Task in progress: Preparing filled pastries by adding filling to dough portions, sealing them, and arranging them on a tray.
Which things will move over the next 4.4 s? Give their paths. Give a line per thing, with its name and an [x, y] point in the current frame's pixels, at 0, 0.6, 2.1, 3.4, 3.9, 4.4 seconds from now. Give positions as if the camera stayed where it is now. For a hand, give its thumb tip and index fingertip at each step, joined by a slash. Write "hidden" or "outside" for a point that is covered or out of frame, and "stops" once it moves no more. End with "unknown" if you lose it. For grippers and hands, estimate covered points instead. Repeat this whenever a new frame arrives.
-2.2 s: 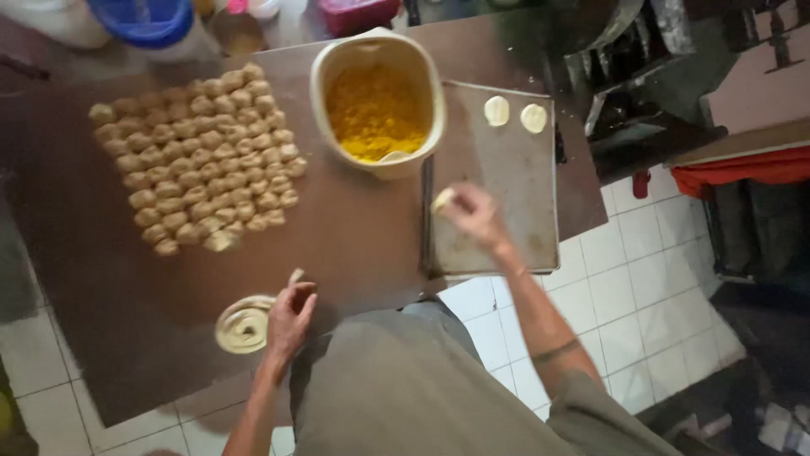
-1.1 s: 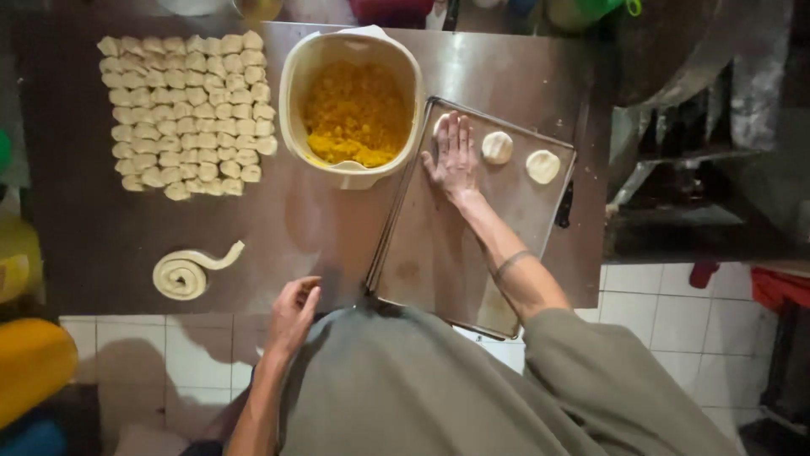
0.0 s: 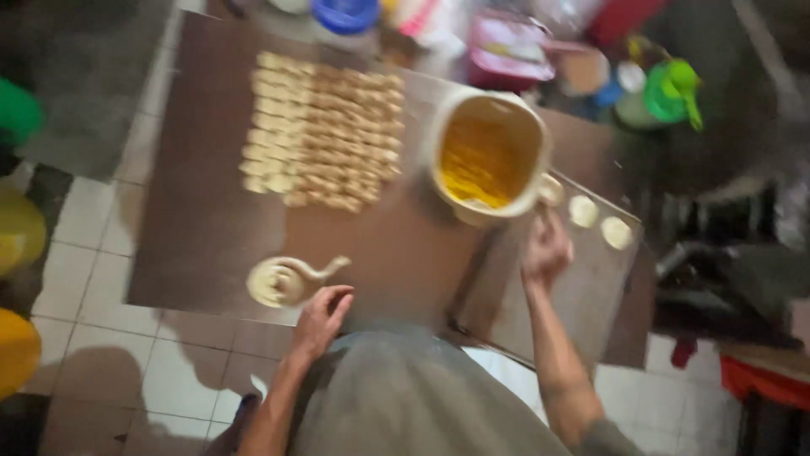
round filled pastry: hidden hidden [371, 241] [448, 274] [458, 162] [456, 168]
left hand: [348, 296]/[352, 288] [332, 267]/[337, 258] [340, 258]/[344, 239] [463, 267]/[463, 248] [416, 220]/[420, 203] [407, 216]/[414, 208]
right hand: [536, 223]/[542, 211] [337, 246]/[335, 237] [369, 247]/[380, 221] [452, 276]/[438, 277] [461, 188]/[451, 164] [455, 191]/[454, 181]

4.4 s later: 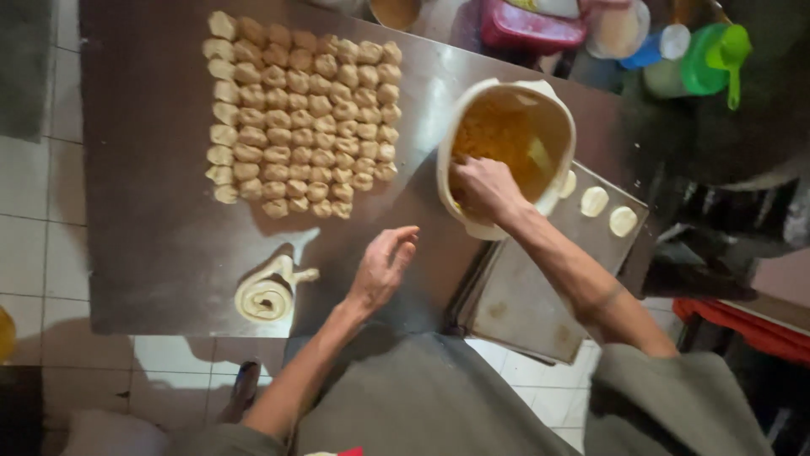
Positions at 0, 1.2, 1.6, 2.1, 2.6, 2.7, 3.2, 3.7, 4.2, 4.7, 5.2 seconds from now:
round filled pastry: [461, 165] [465, 175] [503, 156] [528, 164] [510, 170] [512, 172] [495, 198] [433, 282] [396, 289] [386, 293] [383, 301]
left hand: [411, 246]/[417, 230] [399, 241]/[405, 230] [437, 231]/[442, 212] [512, 154]/[514, 148] [509, 180]/[502, 158] [517, 175]/[504, 160] [497, 207]/[487, 185] [424, 271]/[415, 255] [392, 292]/[390, 279] [383, 292]/[383, 280] [384, 302]/[382, 299]
right hand: [458, 192]/[457, 179] [460, 201]/[461, 181] [493, 173]/[499, 153] [522, 170]/[521, 159] [518, 172]/[516, 159] [517, 172]/[516, 158] [502, 196]/[498, 185] [457, 301]/[448, 296] [395, 296]/[391, 283] [386, 304]/[389, 296] [386, 311]/[388, 298]

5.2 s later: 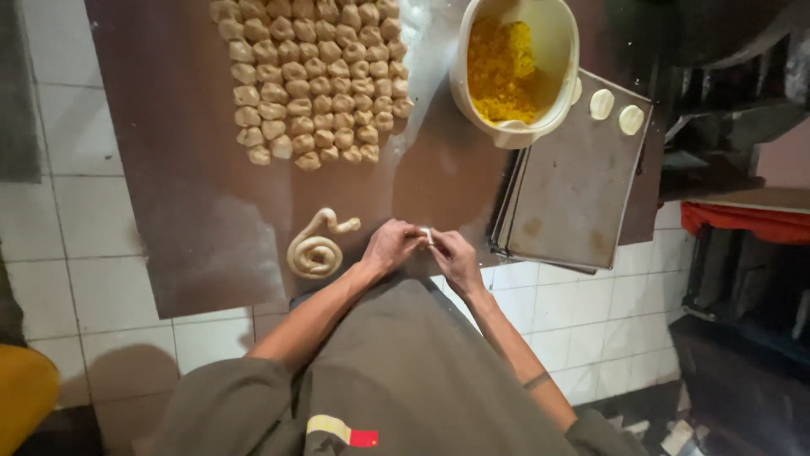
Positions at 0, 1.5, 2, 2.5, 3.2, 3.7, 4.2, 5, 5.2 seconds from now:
coiled dough rope: [315, 253] [315, 253] [315, 253] [315, 253] [306, 246] [298, 244] [303, 258] [302, 255] [315, 254]
round filled pastry: [425, 237] [667, 126] [546, 128] [551, 123] [554, 136] stops
round filled pastry: hidden hidden hidden hidden hidden hidden [388, 183] [374, 190] [407, 201]
left hand: [425, 241]/[422, 240] [435, 208]/[438, 199] [473, 229]/[471, 220] [466, 234]/[464, 225] [339, 232]/[337, 220] [355, 235]/[352, 226] [389, 253]/[388, 259] [378, 199]/[362, 178] [403, 203]/[401, 191]
right hand: [429, 247]/[428, 234] [661, 130]/[683, 130] [534, 137]/[553, 116] [521, 148]/[547, 117] [468, 175]/[473, 161] [360, 240]/[346, 224] [380, 178]/[393, 184] [382, 187]/[383, 177] [407, 208]/[410, 194]

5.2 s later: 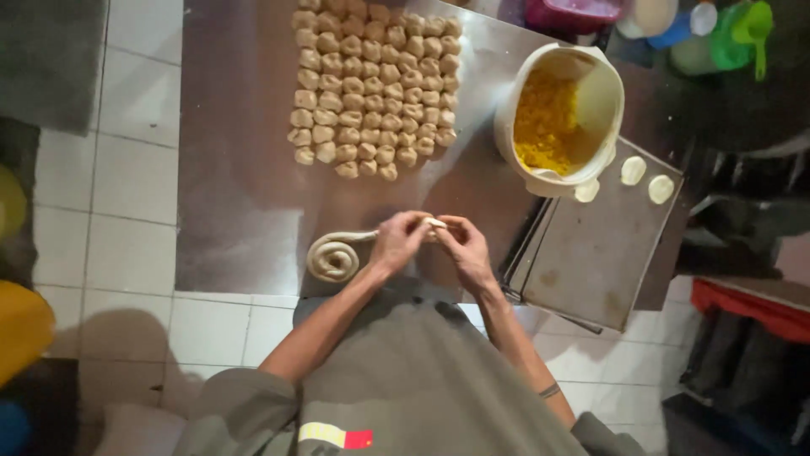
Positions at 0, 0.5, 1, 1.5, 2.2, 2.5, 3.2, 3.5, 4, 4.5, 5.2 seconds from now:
round filled pastry: [434, 224] [445, 196] [454, 233] [553, 268] [526, 152] [530, 151] [535, 142] [566, 115] [586, 124] [564, 132] [568, 137]
left hand: [430, 225]/[429, 214] [384, 229]/[389, 214] [459, 251]/[469, 232] [599, 273]/[586, 245] [518, 195]/[506, 195] [511, 189]/[505, 187] [513, 182]/[507, 180] [523, 168]/[515, 146] [569, 115]/[557, 116] [571, 136]/[551, 127] [558, 139]/[543, 130]
right hand: [433, 231]/[438, 218] [446, 186]/[448, 182] [450, 246]/[453, 219] [536, 273]/[524, 262] [534, 165]/[525, 165] [547, 171]/[533, 165] [544, 161]/[534, 143] [565, 134]/[567, 115] [597, 135]/[588, 120] [575, 135]/[566, 128] [581, 168]/[579, 125]

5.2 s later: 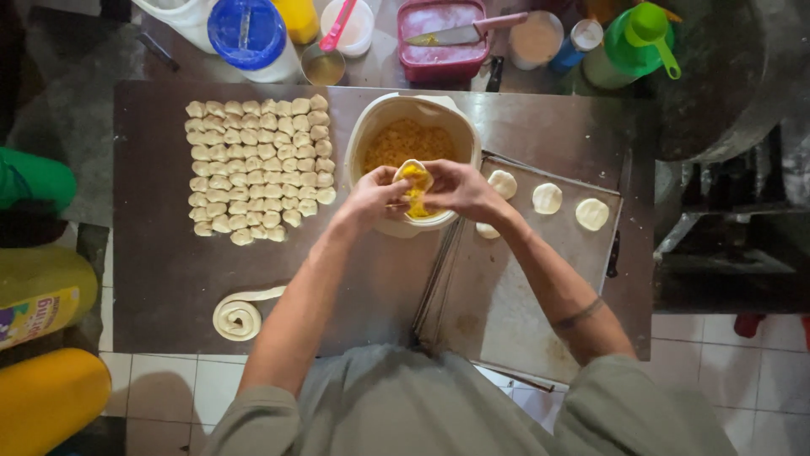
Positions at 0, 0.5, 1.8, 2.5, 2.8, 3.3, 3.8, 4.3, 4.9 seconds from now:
round filled pastry: [413, 179] [412, 182] [353, 287] [352, 304] [353, 304] [344, 312] [348, 315] [346, 320] [341, 325]
left hand: [411, 182]/[404, 175] [410, 184]/[408, 177] [368, 291]/[363, 277] [352, 301]/[360, 278] [357, 307]/[349, 303] [348, 309]/[345, 308] [350, 323]/[347, 319] [324, 315]/[326, 305] [306, 310]/[312, 302]
right hand: [415, 208]/[411, 166] [422, 198]/[416, 171] [353, 295]/[350, 271] [368, 308]/[364, 312] [359, 317]/[359, 293] [345, 324]/[346, 310] [351, 328]/[351, 323] [369, 277]/[375, 278] [346, 331]/[354, 319]

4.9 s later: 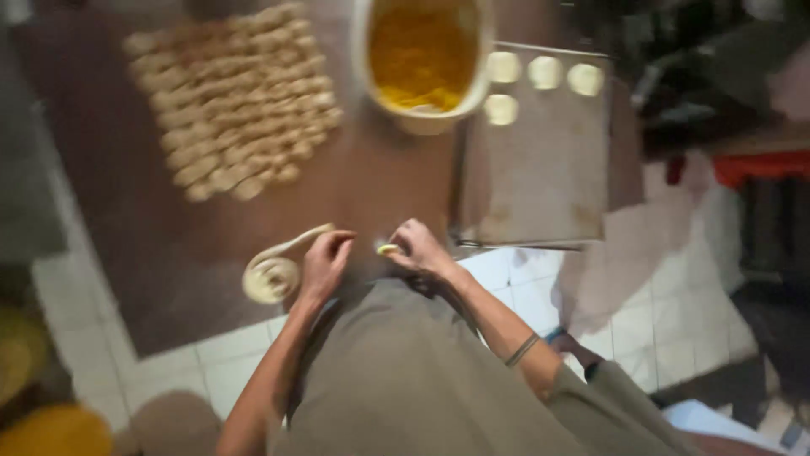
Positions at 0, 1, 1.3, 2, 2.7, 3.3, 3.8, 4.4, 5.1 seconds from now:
round filled pastry: [387, 248] [549, 102] [548, 107] stops
small dough piece: hidden hidden hidden hidden [379, 190] [368, 183] [373, 186] [385, 194] [501, 200]
left hand: [350, 242]/[353, 233] [443, 231]/[442, 222] [424, 237]/[424, 227] [298, 231]/[298, 226] [332, 235]/[325, 224] [315, 241]/[325, 252] [345, 251]/[347, 228] [379, 204]/[374, 201] [505, 214]/[481, 179]
right hand: [388, 256]/[392, 243] [521, 134]/[539, 101] [517, 135]/[534, 101] [401, 171]/[400, 158] [376, 189]/[380, 177] [300, 240]/[316, 247] [383, 189]/[384, 180] [387, 198]/[381, 188] [472, 214]/[461, 221]

